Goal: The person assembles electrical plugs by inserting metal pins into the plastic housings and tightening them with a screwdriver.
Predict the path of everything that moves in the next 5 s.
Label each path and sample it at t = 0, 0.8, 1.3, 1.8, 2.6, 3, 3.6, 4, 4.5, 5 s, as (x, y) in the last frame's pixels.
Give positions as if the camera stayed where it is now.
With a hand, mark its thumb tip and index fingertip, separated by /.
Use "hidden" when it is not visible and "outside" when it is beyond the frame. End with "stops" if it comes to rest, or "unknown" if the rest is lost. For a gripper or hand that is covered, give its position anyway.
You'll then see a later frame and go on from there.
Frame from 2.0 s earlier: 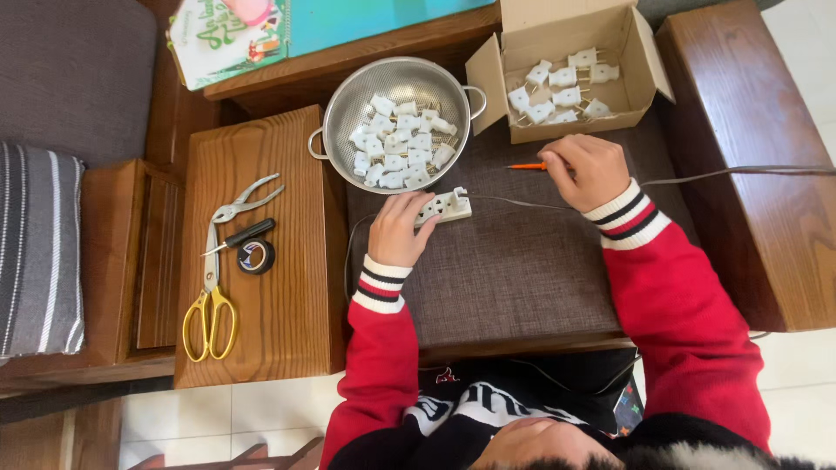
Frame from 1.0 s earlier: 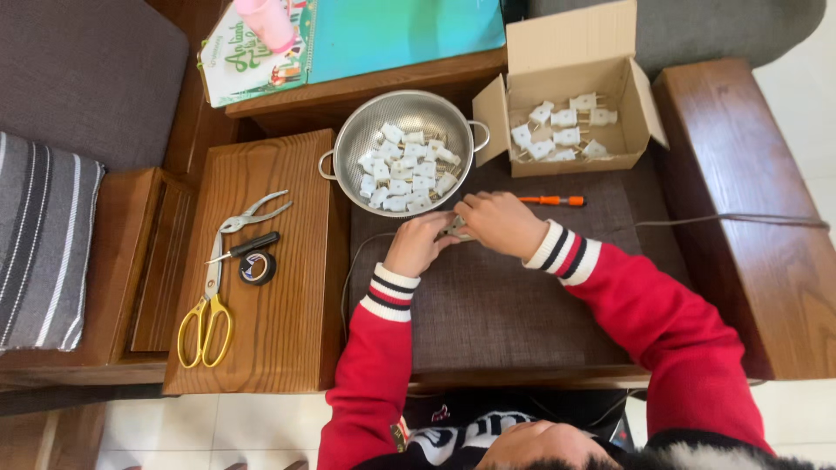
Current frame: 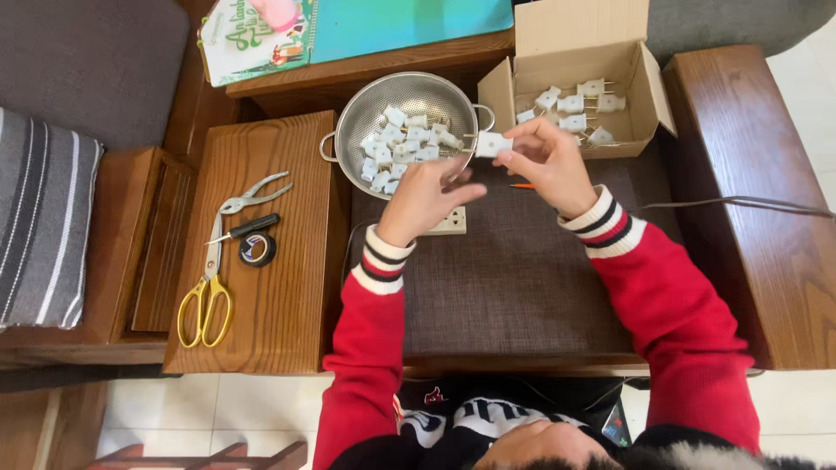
orange screwdriver: (528, 185) (519, 175) (531, 166) (520, 57) (465, 69) (486, 57) (476, 65) (473, 81) (476, 84) (481, 86)
grey electrical cord: (666, 205) (650, 195) (550, 196) (576, 163) (638, 175) (654, 179) (564, 184) (564, 193) (562, 194) (565, 185)
white plug housing half: (492, 145) (441, 157) (435, 153) (441, 118) (398, 92) (427, 103) (445, 114) (447, 120) stops
white plug housing half: (492, 145) (441, 157) (435, 153) (441, 118) (398, 92) (427, 103) (445, 114) (447, 120) stops
brass plug pin: (470, 136) (424, 139) (419, 137) (416, 101) (374, 79) (406, 86) (434, 92) (444, 95) stops
brass plug pin: (469, 150) (417, 154) (412, 149) (412, 114) (371, 93) (399, 100) (425, 103) (434, 101) stops
left hand: (484, 185)/(475, 162) (429, 164)/(433, 131) (423, 159)/(425, 127) (435, 103)/(439, 93) (397, 98)/(391, 69) (421, 104)/(416, 80) (441, 116)/(441, 90) (441, 122)/(447, 94) (449, 126)/(449, 96) (456, 131)/(446, 101)
right hand: (495, 156)/(501, 133) (539, 200)/(536, 181) (557, 176)/(558, 173) (561, 71)/(553, 56) (492, 129)/(487, 114) (520, 105)/(508, 83) (516, 121)/(522, 105) (521, 125)/(534, 118) (527, 114)/(535, 116) (534, 115)/(544, 120)

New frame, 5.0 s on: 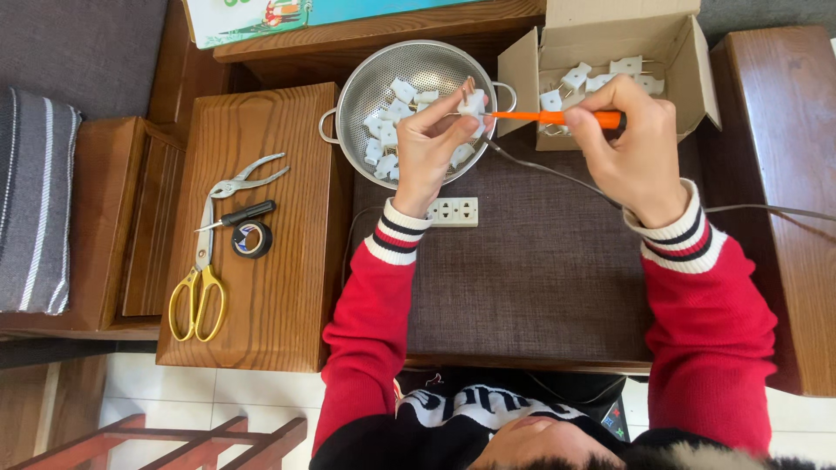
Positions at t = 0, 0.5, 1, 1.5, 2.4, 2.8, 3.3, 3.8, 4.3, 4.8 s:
orange screwdriver: (555, 117) (554, 118) (554, 121) (565, 120) (596, 131) (612, 114) (583, 159) (585, 162) (588, 167) (592, 172)
grey electrical cord: (601, 192) (595, 189) (595, 191) (603, 211) (612, 246) (612, 247) (614, 251) (612, 254) stops
white plug housing half: (474, 107) (471, 110) (473, 112) (485, 117) (520, 151) (523, 175) (523, 173) (538, 169) (545, 174) (545, 175)
white plug housing half: (474, 107) (472, 110) (474, 112) (485, 117) (520, 152) (524, 174) (521, 173) (518, 163) (527, 178) (526, 178)
brass plug pin: (470, 84) (467, 83) (471, 85) (487, 90) (515, 127) (531, 162) (530, 154) (543, 149) (564, 156) (542, 145)
brass plug pin: (460, 89) (459, 89) (468, 93) (476, 97) hidden hidden hidden hidden hidden hidden
left hand: (478, 121)/(468, 85) (473, 118)/(467, 83) (473, 118)/(471, 84) (485, 123)/(485, 91) (519, 148)/(532, 130) (540, 186)/(533, 173) (530, 166)/(536, 161) (531, 163)/(535, 146) (525, 166)/(544, 150) (538, 170)/(552, 157)
right hand: (572, 107)/(582, 114) (581, 100)/(575, 107) (566, 114)/(575, 102) (595, 105)/(591, 95) (621, 101)/(617, 99) (629, 88)/(631, 93) (582, 162)/(577, 142) (551, 173)/(552, 154) (553, 181)/(558, 165) (557, 169)/(551, 162)

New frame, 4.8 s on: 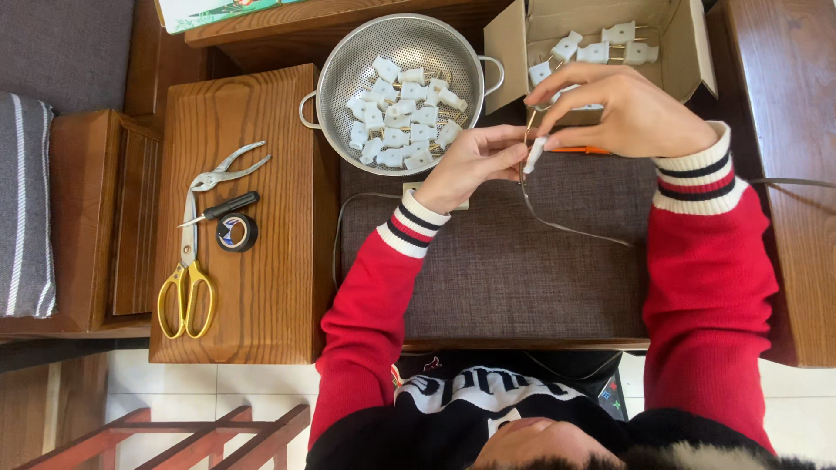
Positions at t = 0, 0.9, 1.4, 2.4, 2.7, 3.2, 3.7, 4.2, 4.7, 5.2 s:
orange screwdriver: (583, 149) hidden hidden (570, 150) (560, 150) (564, 121) (566, 53) (531, 149) (523, 135) (552, 104)
grey electrical cord: (607, 239) (606, 212) (606, 210) (607, 207) (573, 174) (606, 198) (607, 205) (492, 132) (487, 144) (589, 199)
white plug housing half: (534, 154) (527, 126) (527, 133) (583, 177) stops
brass plug pin: (530, 123) (516, 108) (514, 111) (491, 85) (471, 75) (471, 75) (479, 79) (441, 77) (462, 78) (507, 112)
brass plug pin: hidden (512, 114) (510, 119) (482, 90) (461, 83) (461, 83) (473, 93) (447, 82) (475, 100) (503, 118)
left hand: (527, 149)/(542, 134) (515, 129)/(517, 126) (516, 129)/(519, 126) (488, 109)/(496, 91) (472, 98)/(479, 69) (471, 99)/(481, 74) (479, 105)/(467, 61) (457, 95)/(449, 65) (464, 96)/(470, 70) (505, 130)/(502, 117)
right hand: (546, 148)/(539, 140) (528, 141)/(515, 94) (523, 152)/(529, 121) (577, 150)/(576, 125) (586, 131)/(582, 145) (581, 131)/(588, 123) (579, 65)/(576, 64) (512, 161)/(511, 147) (497, 143)/(498, 138) (513, 120)/(507, 112)

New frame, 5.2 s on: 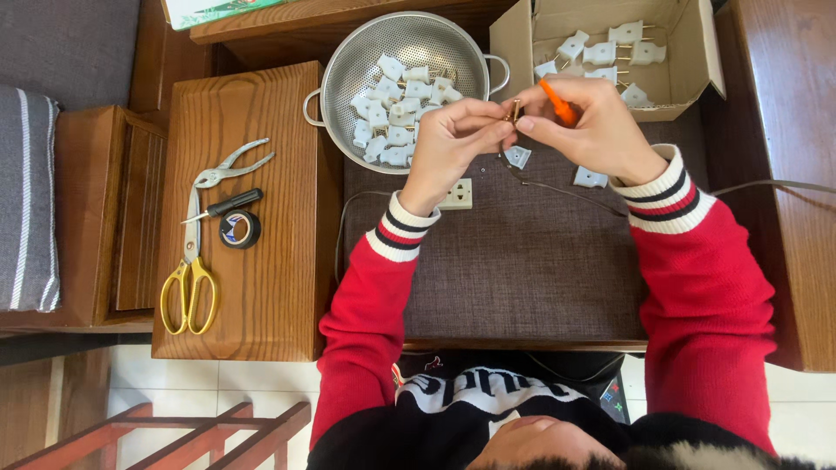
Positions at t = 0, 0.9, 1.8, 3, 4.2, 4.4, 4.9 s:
orange screwdriver: (558, 103) (548, 108) (523, 69) (544, 97) (556, 92) (562, 93) (565, 88)
grey electrical cord: (594, 200) (594, 204) (688, 171) (565, 150) (597, 170) stops
brass plug pin: (512, 111) (518, 108) (451, 74) (466, 85) (466, 87) (473, 95) (470, 95)
brass plug pin: (508, 117) hidden (447, 78) hidden hidden hidden hidden
left hand: (510, 129)/(507, 116) (516, 130)/(511, 120) (462, 89)/(462, 70) (473, 97)/(468, 84) (476, 99)/(482, 86) (481, 104)/(486, 104) (479, 102)/(486, 95)
right hand: (518, 119)/(512, 111) (514, 112)/(525, 107) (546, 90)/(527, 44) (538, 90)/(545, 88) (562, 78)/(570, 88) (584, 65)/(583, 87) (573, 78)/(584, 80)

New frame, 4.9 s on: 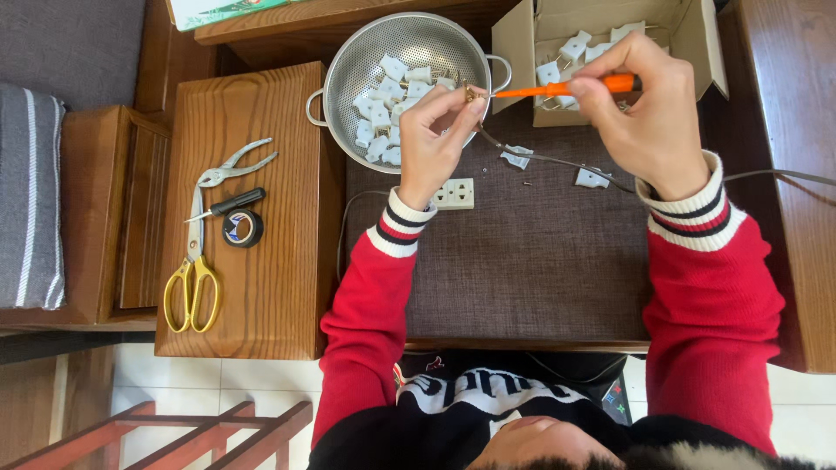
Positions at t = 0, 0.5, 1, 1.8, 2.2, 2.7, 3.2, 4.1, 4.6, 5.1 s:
orange screwdriver: (567, 87) (565, 87) (566, 85) (576, 148) (578, 173) (581, 202) (559, 172) (528, 129) (532, 144) (611, 73)
grey electrical cord: (604, 175) (603, 175) (606, 177) (607, 183) (594, 189) (497, 145) (576, 222) stops
brass plug pin: (472, 94) (470, 91) (470, 92) (480, 90) (485, 96) (460, 82) (437, 76) (460, 89) (475, 100) (462, 90)
brass plug pin: hidden hidden hidden hidden hidden (482, 121) (468, 269) stops
left hand: (481, 101)/(488, 94) (479, 100)/(488, 95) (479, 99)/(486, 102) (487, 104)/(495, 102) (496, 112)/(499, 117) (472, 95)/(481, 95) (446, 89)/(456, 96) (469, 99)/(483, 103) (475, 106)/(482, 101) (470, 101)/(483, 98)
right hand: (575, 78)/(586, 80) (587, 78)/(583, 58) (570, 88)/(589, 71) (557, 96)/(563, 103) (511, 141)/(510, 121) (498, 163)/(511, 159) (527, 165)/(546, 149) (539, 166)/(533, 125) (553, 132)/(554, 136) (619, 63)/(680, 47)

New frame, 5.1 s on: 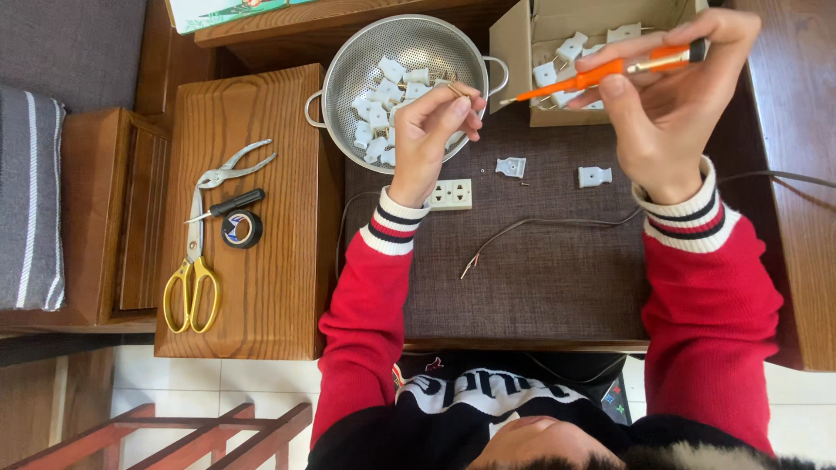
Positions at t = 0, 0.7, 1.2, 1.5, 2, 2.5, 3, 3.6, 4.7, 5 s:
orange screwdriver: (605, 73) (579, 86) (561, 95) (563, 87) (564, 85) (559, 89) (552, 90) (623, 31) (543, 75) (527, 91)
grey electrical cord: (575, 222) (575, 222) (575, 222) (575, 222) (575, 222) (575, 222) (575, 222) (575, 222) (640, 185) (514, 115)
brass plug pin: (458, 91) (469, 100) (470, 94) (471, 92) (471, 91) (470, 91) (469, 89) hidden (504, 188) (504, 188)
brass plug pin: (468, 269) (468, 269) (468, 269) (468, 269) (468, 269) (468, 269) (468, 269) (468, 269) (460, 161) (458, 130)
left hand: (466, 102)/(479, 99) (478, 112)/(491, 110) (477, 106)/(487, 96) (473, 104)/(483, 93) (472, 103)/(482, 92) (472, 102)/(482, 91) (467, 100)/(477, 88) (509, 197)/(509, 200) (505, 156)/(509, 157) (498, 130)/(490, 104)
right hand: (611, 63)/(670, 47) (573, 79)/(633, 65) (560, 93)/(594, 87) (563, 86)/(589, 78) (588, 76)/(585, 66) (588, 63)/(588, 97) (555, 88)/(561, 84) (643, 17)/(643, 36) (550, 118)/(535, 103) (531, 124)/(530, 115)

